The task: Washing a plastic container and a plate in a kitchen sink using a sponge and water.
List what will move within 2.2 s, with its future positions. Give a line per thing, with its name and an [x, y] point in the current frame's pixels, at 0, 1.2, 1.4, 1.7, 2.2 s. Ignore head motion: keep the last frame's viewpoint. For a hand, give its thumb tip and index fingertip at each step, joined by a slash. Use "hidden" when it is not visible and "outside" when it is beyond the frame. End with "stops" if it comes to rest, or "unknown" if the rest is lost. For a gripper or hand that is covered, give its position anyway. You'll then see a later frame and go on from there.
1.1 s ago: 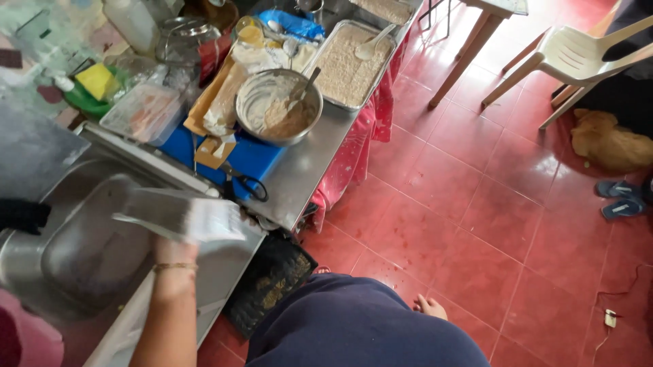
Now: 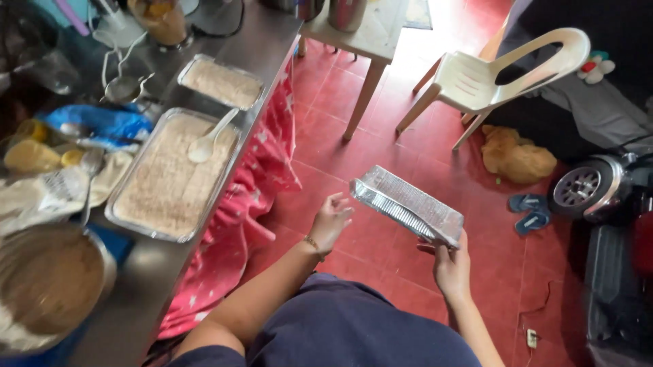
empty foil loaf pan: [407, 207] [312, 14] [274, 28] [247, 35] [246, 16]
left hand: [351, 210]/[341, 194] [300, 43]/[300, 48] [265, 55]/[261, 61] [241, 58]/[244, 70] [300, 84]/[288, 92]
right hand: [440, 244]/[452, 218] [369, 47]/[365, 25] [375, 24]/[365, 9] [364, 26]/[352, 15] [326, 74]/[314, 76]

